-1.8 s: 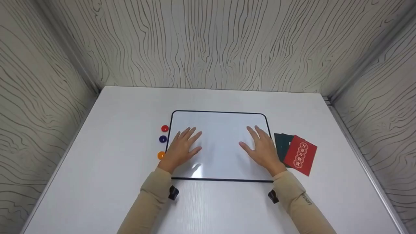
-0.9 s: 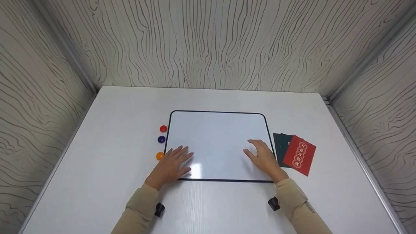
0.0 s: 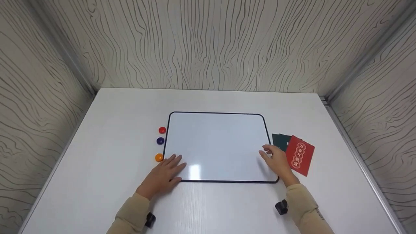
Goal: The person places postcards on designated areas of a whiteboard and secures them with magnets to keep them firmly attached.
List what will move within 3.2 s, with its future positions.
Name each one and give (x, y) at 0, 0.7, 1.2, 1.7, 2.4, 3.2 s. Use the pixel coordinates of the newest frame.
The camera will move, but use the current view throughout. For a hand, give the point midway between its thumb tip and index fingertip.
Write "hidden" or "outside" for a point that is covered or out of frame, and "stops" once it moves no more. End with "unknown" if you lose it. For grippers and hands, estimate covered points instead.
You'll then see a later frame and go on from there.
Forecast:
right hand: (266, 155) (286, 157) (294, 157) (304, 160) (312, 168) (309, 165)

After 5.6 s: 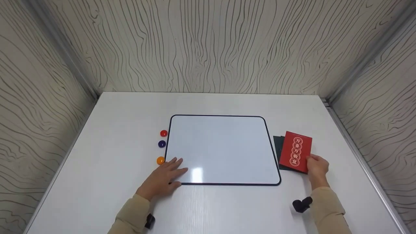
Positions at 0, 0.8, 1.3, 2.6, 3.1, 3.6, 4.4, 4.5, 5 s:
red postcard: (296, 151) (284, 151) (277, 150) (259, 147) (253, 147) (246, 147) (236, 149) (235, 149) (231, 150)
right hand: (313, 161) (302, 160) (294, 159) (276, 154) (270, 153) (262, 154) (252, 155) (250, 155) (246, 157)

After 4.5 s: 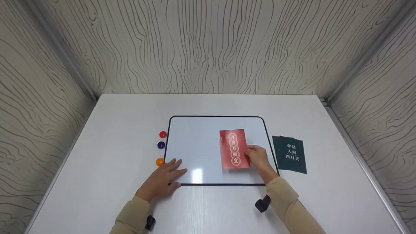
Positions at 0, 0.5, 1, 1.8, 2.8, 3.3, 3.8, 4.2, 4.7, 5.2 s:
red postcard: (234, 149) (230, 150) (226, 152) (222, 152) (219, 152) stops
right hand: (250, 155) (245, 157) (241, 159) (237, 159) (232, 160) (232, 160) (231, 160) (232, 161) (232, 162) (230, 167)

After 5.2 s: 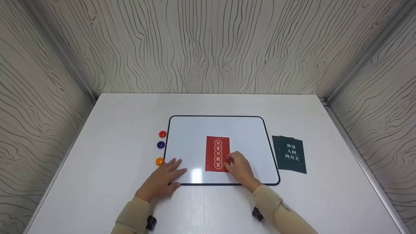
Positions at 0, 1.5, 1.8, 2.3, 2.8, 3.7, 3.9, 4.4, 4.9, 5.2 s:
right hand: (230, 167) (220, 176) (221, 176) (222, 176) (222, 177) stops

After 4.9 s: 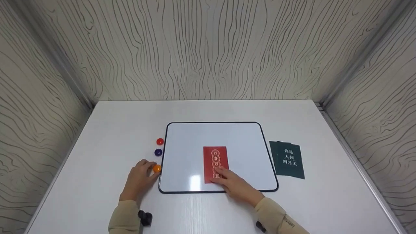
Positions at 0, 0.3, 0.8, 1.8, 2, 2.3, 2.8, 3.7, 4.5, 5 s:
orange round magnet: (157, 169) (157, 169) (156, 169) (166, 162) (168, 160) (172, 158) (179, 156) (187, 150) (196, 149) (200, 148)
left hand: (164, 174) (164, 175) (163, 175) (172, 169) (174, 167) (178, 166) (185, 162) (193, 157) (202, 156) (206, 154)

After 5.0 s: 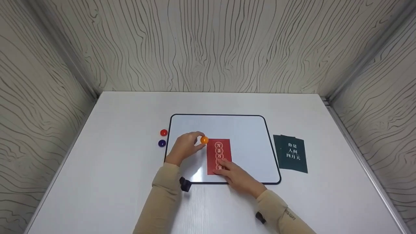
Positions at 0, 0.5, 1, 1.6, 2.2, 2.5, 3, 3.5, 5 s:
orange round magnet: (204, 140) (209, 139) (212, 138) (216, 137) stops
left hand: (210, 146) (214, 145) (218, 145) (222, 144) (223, 143) (223, 143) (224, 144) (224, 144) (219, 143)

